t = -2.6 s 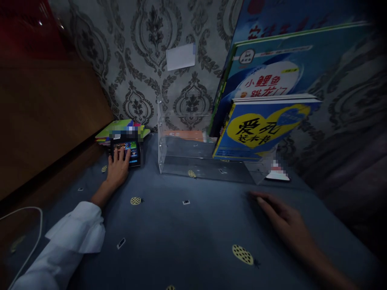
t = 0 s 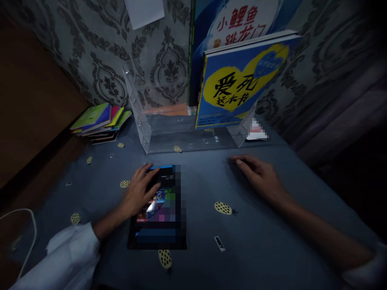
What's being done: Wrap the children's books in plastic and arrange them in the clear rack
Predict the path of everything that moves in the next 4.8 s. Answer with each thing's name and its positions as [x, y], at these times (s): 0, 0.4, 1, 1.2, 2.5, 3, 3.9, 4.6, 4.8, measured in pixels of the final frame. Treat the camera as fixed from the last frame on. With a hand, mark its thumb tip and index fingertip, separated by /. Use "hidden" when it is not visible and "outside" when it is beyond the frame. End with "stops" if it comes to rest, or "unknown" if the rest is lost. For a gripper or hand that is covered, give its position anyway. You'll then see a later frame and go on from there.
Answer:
blue Earth book with black back cover: [157, 205] [210, 196] [212, 195] [212, 195] [209, 194] [209, 198] [210, 197] [208, 198] [207, 195]
left hand: [157, 182]/[158, 169] [209, 176]/[206, 161] [139, 170]/[134, 160] [163, 174]/[165, 163] [191, 169]/[197, 164] [199, 169]/[204, 164] [209, 169]/[221, 166] [207, 168]/[222, 162] [207, 167]/[222, 161]
right hand: [236, 160]/[228, 160] [236, 161]/[228, 162] [235, 164]/[226, 164] [235, 165]/[226, 164] [224, 174]/[214, 165] [219, 176]/[212, 165] [234, 169]/[224, 153] [232, 170]/[223, 154] [231, 169]/[220, 156]

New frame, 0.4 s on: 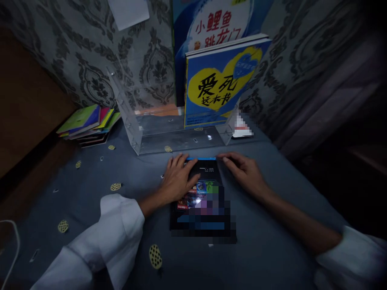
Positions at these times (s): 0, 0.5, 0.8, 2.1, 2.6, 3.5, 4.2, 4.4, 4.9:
left hand: [198, 174]/[196, 160] [131, 172]/[125, 162] [154, 174]/[155, 163] [181, 168]/[187, 162] [188, 167]/[193, 162] [198, 167]/[210, 164] [197, 166]/[211, 160] [197, 166]/[211, 159] [200, 167]/[212, 162]
right hand: [223, 158]/[216, 159] [222, 161]/[214, 162] [222, 162]/[214, 162] [212, 171]/[203, 163] [208, 173]/[202, 163] [221, 166]/[212, 151] [219, 167]/[210, 152] [219, 166]/[208, 154] [218, 177]/[205, 170]

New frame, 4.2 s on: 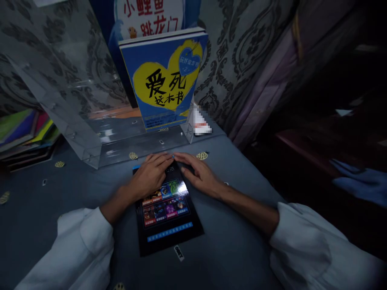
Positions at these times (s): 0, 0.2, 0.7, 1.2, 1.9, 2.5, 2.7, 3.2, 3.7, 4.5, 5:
blue Earth book with black back cover: [164, 204] [164, 201] [165, 203] [163, 197] [163, 199] [162, 198] [161, 197] [158, 189] [159, 192] [158, 185] [157, 189]
left hand: [162, 170]/[176, 161] [162, 170]/[175, 160] [165, 171]/[177, 164] [167, 177]/[180, 175] [169, 187]/[183, 187] [178, 211]/[191, 210] [186, 233]/[192, 212] [180, 228]/[186, 200] [165, 197]/[172, 183] [171, 216]/[189, 212] [175, 227]/[186, 219]
right hand: [182, 168]/[172, 154] [182, 168]/[170, 157] [182, 179]/[170, 173] [181, 185]/[174, 184] [183, 195]/[180, 198] [192, 218]/[190, 223] [193, 246]/[189, 227] [190, 219]/[181, 212] [178, 192]/[174, 188] [168, 161]/[162, 154] [182, 197]/[171, 182]

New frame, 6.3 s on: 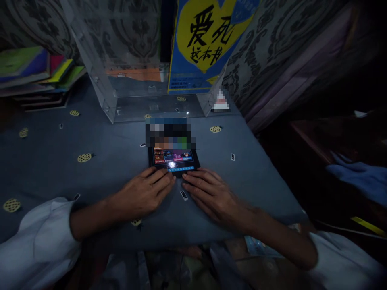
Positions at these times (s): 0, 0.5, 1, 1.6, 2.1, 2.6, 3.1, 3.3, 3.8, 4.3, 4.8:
blue Earth book with black back cover: [171, 147] [170, 149] [170, 147] [172, 148] [174, 150] [174, 150] [175, 148] [175, 149] [173, 149] [173, 147] [175, 158]
left hand: [166, 189]/[174, 181] [153, 189]/[157, 185] [150, 184]/[155, 182] [153, 164]/[159, 158] [157, 142]/[159, 135] [157, 143]/[158, 134] [156, 142]/[159, 133] [156, 142]/[159, 133] [156, 142]/[159, 134] [156, 143]/[160, 132] [156, 152]/[162, 140]
right hand: [192, 193]/[180, 187] [173, 193]/[162, 189] [168, 176]/[150, 172] [154, 139]/[145, 135] [159, 130]/[147, 125] [159, 130]/[147, 125] [178, 131]/[169, 122] [181, 131]/[174, 121] [182, 131]/[175, 122] [189, 154]/[179, 137] [192, 190]/[185, 154]

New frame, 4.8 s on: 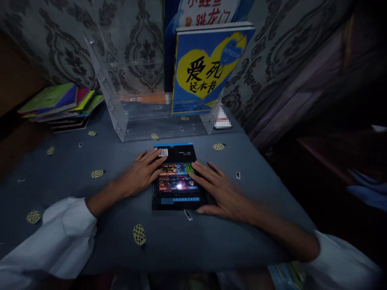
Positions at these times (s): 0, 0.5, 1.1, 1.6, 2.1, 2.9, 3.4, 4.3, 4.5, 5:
blue Earth book with black back cover: [178, 176] [178, 206] [176, 209] [183, 145] [177, 171] stops
left hand: [161, 170]/[167, 158] [161, 191]/[172, 178] [157, 181]/[172, 175] [158, 160]/[159, 167] [156, 168]/[148, 172] [148, 154]/[158, 148] [151, 156]/[163, 147] [169, 151]/[179, 148] stops
right hand: [196, 210]/[188, 172] [202, 252]/[186, 221] [205, 221]/[185, 200] [205, 130]/[211, 148] [183, 147]/[192, 158] [172, 156]/[167, 148] [181, 146]/[172, 140] [193, 141]/[184, 137] [193, 142]/[184, 137] [194, 144]/[184, 140]

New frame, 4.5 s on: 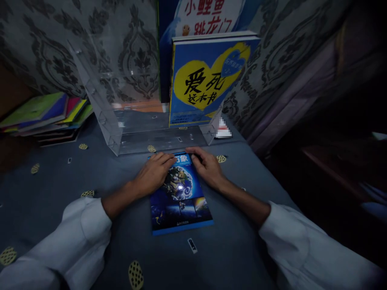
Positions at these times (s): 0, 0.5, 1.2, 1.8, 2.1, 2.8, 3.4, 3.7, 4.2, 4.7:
blue Earth book with black back cover: [178, 190] [177, 191] [176, 194] [176, 194] [176, 192] [178, 192] [174, 182] stops
left hand: [167, 166]/[178, 160] [168, 167]/[179, 160] [177, 162]/[192, 157] [181, 165]/[192, 162] [182, 171]/[194, 168] [184, 172]/[195, 169] [181, 168]/[192, 163] [181, 169]/[192, 164] [182, 175]/[195, 174] [186, 186]/[198, 185]
right hand: [192, 156]/[183, 150] [193, 157]/[183, 153] [197, 172]/[184, 164] [199, 177]/[185, 168] [202, 184]/[187, 175] [203, 227]/[192, 180] [200, 214]/[189, 182] [199, 215]/[189, 186] [201, 215]/[190, 190] [204, 213]/[194, 199]

